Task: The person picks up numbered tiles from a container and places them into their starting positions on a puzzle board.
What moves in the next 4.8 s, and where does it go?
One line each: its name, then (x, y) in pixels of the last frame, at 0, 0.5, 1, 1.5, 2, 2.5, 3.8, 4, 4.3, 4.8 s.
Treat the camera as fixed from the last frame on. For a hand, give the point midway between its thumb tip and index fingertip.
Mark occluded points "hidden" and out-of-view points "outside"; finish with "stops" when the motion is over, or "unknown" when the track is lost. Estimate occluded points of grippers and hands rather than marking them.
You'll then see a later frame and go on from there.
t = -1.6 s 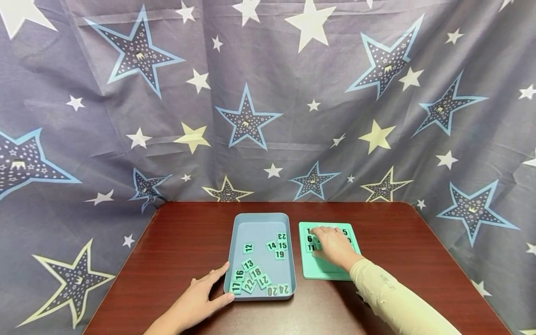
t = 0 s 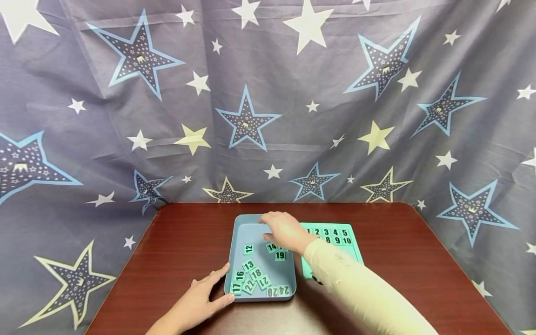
green number 12 tile: (249, 249) (248, 250) (248, 251) (250, 250) (252, 254) (254, 251) (323, 248) stops
right hand: (254, 228) (235, 247) (237, 252) (243, 251) (246, 250) (246, 247) (314, 243) stops

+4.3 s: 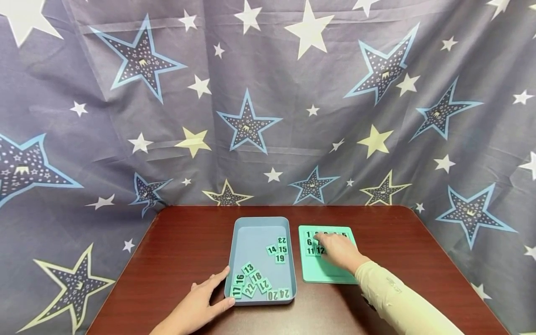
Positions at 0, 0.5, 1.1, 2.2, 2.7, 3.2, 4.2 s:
right hand: (312, 245) (312, 245) (313, 244) (319, 235) (258, 257) (240, 264) (238, 272)

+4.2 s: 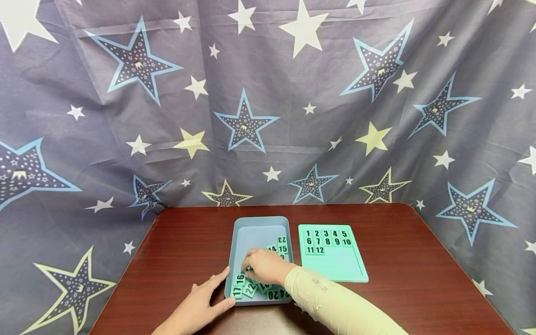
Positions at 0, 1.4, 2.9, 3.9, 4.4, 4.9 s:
green number 13 tile: (249, 269) (256, 262) (301, 240) (330, 249) stops
right hand: (237, 272) (249, 262) (295, 238) (322, 247) (322, 247) (292, 240)

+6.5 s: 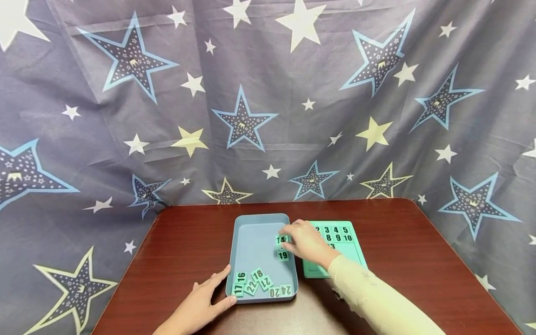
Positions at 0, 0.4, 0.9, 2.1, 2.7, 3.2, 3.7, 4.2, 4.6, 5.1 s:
green number 14 tile: (281, 240) (341, 231) (345, 246) (341, 246) stops
green number 15 tile: (284, 246) (284, 246) (284, 246) (284, 246) (284, 246) (284, 246) (277, 250) (271, 254) (266, 257) (264, 259)
right hand: (274, 238) (331, 230) (337, 242) (331, 244) (332, 245) (306, 238) (270, 250) (259, 260) stops

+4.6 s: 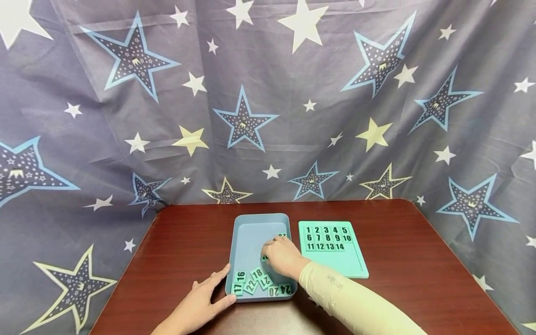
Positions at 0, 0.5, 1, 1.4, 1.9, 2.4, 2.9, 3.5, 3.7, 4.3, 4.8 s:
green number 15 tile: (265, 257) (264, 258) (268, 251) (331, 237) (351, 247) stops
right hand: (258, 257) (256, 260) (263, 245) (323, 233) (343, 242) (342, 242) (342, 243) (340, 241) (323, 239) (233, 271) (238, 271)

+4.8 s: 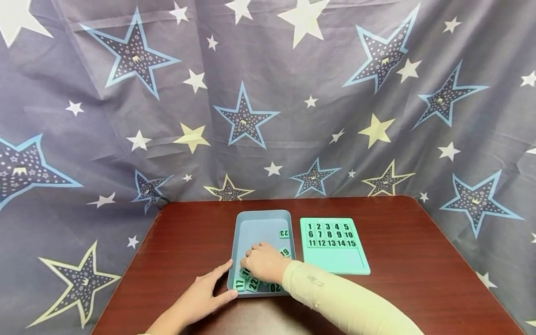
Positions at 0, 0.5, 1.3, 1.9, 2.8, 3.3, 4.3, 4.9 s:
green number 16 tile: (246, 272) (248, 270) (321, 248) (314, 252) stops
green number 17 tile: (240, 285) (240, 285) (240, 285) (240, 285) (240, 285) (240, 285) (244, 270) (249, 265)
right hand: (240, 268) (243, 269) (313, 244) (307, 248) (306, 248) (299, 242) (239, 267) (241, 265)

